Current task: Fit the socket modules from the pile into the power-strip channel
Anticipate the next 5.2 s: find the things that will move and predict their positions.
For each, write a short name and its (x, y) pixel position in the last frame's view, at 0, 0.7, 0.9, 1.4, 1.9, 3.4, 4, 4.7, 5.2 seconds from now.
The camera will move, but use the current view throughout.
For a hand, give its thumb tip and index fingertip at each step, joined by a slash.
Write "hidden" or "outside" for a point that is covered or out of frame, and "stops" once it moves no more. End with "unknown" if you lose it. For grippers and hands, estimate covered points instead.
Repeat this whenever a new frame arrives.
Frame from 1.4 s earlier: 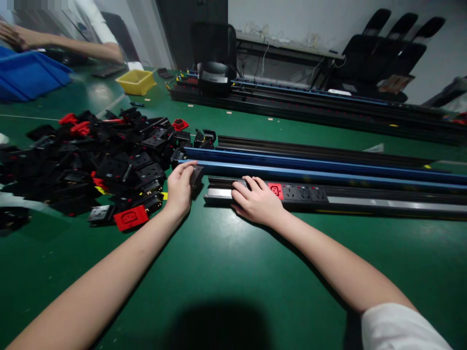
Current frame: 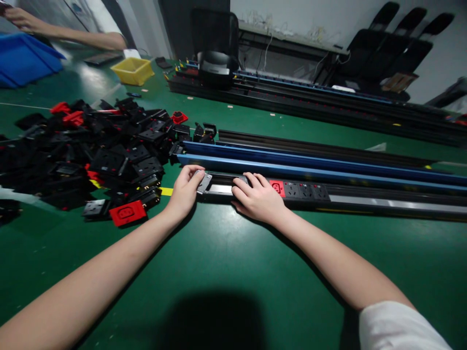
black socket module: (204, 182) (204, 182) (203, 182) (204, 181) (203, 181) (212, 183) (228, 185) (233, 182) (235, 182)
left hand: (204, 171)/(203, 170) (202, 171)/(201, 171) (202, 171)/(200, 171) (202, 171)/(201, 171) (199, 170)/(198, 170) (217, 182)/(204, 183) (214, 178)/(211, 177) (209, 174)/(207, 173) (209, 174)/(207, 173)
right hand: (233, 201)/(234, 192) (234, 201)/(233, 192) (233, 201)/(234, 192) (233, 201)/(235, 192) (234, 200)/(234, 192) (234, 200)/(232, 176) (236, 200)/(224, 178) (236, 200)/(221, 183) (237, 199)/(218, 187)

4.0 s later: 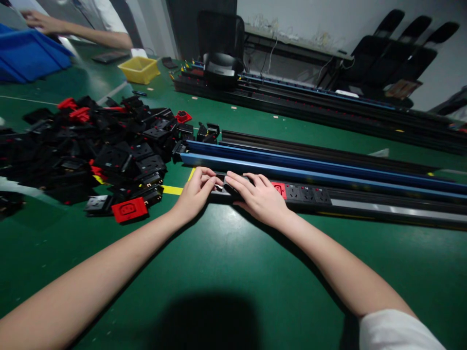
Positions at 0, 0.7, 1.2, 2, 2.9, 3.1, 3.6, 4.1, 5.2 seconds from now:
black socket module: (230, 186) (235, 183) (237, 182) (242, 183) stops
red socket module: (278, 191) (278, 191) (278, 191) (292, 193) stops
left hand: (216, 178)/(213, 177) (211, 174)/(209, 172) (212, 174)/(209, 173) (206, 173)/(203, 171) unknown
right hand: (237, 200)/(226, 178) (237, 200)/(222, 183) (238, 199)/(220, 186) (235, 201)/(234, 191) stops

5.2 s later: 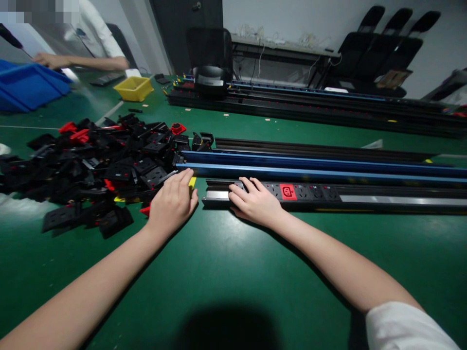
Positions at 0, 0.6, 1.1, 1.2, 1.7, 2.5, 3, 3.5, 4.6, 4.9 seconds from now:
left hand: (195, 194)/(192, 170) (191, 198)/(188, 170) (190, 194)/(192, 173) (191, 194)/(194, 175) (193, 195)/(200, 181) (187, 197)/(201, 179) (195, 197)/(198, 182) (196, 194)/(190, 171) (191, 175)/(193, 170) (190, 178)/(197, 179)

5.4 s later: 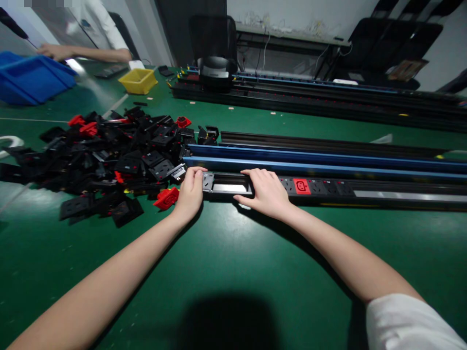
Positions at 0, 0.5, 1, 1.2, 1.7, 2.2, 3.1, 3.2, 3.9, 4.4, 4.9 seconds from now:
black socket module: (207, 182) (216, 183) (230, 182) (237, 182) (240, 185) (244, 182) (249, 180) stops
red socket module: (302, 186) (302, 186) (302, 186) (302, 186) (302, 186) (302, 186) (312, 187) stops
left hand: (200, 171)/(206, 173) (214, 178)/(205, 182) (222, 183)/(221, 182) (224, 187)/(229, 182) (214, 180)/(221, 183) (209, 177)/(216, 182) (209, 177)/(216, 183) (210, 177)/(216, 183) (211, 178)/(217, 184) (211, 178)/(216, 184) (209, 172)/(214, 178)
right hand: (235, 197)/(242, 173) (235, 197)/(242, 173) (235, 199)/(241, 171) (236, 199)/(238, 169) (238, 199)/(230, 173) (239, 198)/(227, 180) (237, 199)/(240, 190) stops

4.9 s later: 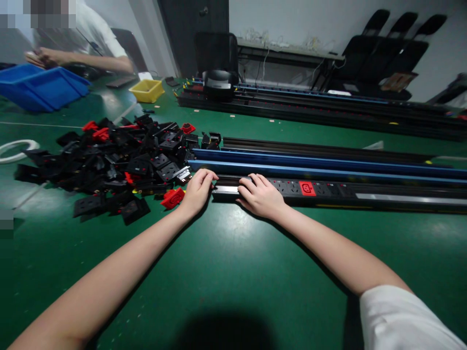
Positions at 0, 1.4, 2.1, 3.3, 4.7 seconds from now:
black socket module: (183, 175) (183, 173) (193, 179) (204, 181) (205, 172)
left hand: (212, 174)/(216, 180) (207, 178)/(208, 179) (201, 180)/(200, 175) (208, 183)/(202, 174) (208, 179)/(195, 170)

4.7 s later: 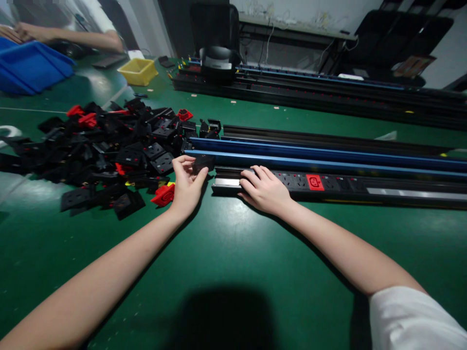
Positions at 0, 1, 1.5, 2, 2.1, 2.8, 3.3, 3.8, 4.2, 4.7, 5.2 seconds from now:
black socket module: (204, 163) (206, 175) (207, 175) (210, 175) (210, 175) (221, 176) (237, 178) (240, 175) (241, 174) (250, 174) (250, 175)
red socket module: (314, 182) (314, 182) (314, 182) (314, 182) (314, 182) (314, 182) (314, 182) (314, 182) (314, 182) (328, 183) (328, 183)
left hand: (208, 171)/(193, 162) (198, 163)/(206, 160) (199, 165)/(204, 164) (202, 166)/(207, 165) (202, 166)/(206, 165) (218, 174)/(210, 179) (221, 175)/(227, 182) (209, 168)/(216, 177) (208, 168)/(215, 176) (209, 169)/(215, 178) (116, 151)/(105, 144)
right hand: (241, 193)/(241, 184) (241, 193)/(242, 184) (240, 193)/(242, 184) (240, 192)/(240, 171) (240, 192)/(242, 165) (239, 193)/(240, 166) (241, 192)/(233, 168) (241, 192)/(225, 176) (241, 192)/(225, 179) (240, 193)/(238, 184) (240, 194)/(238, 182)

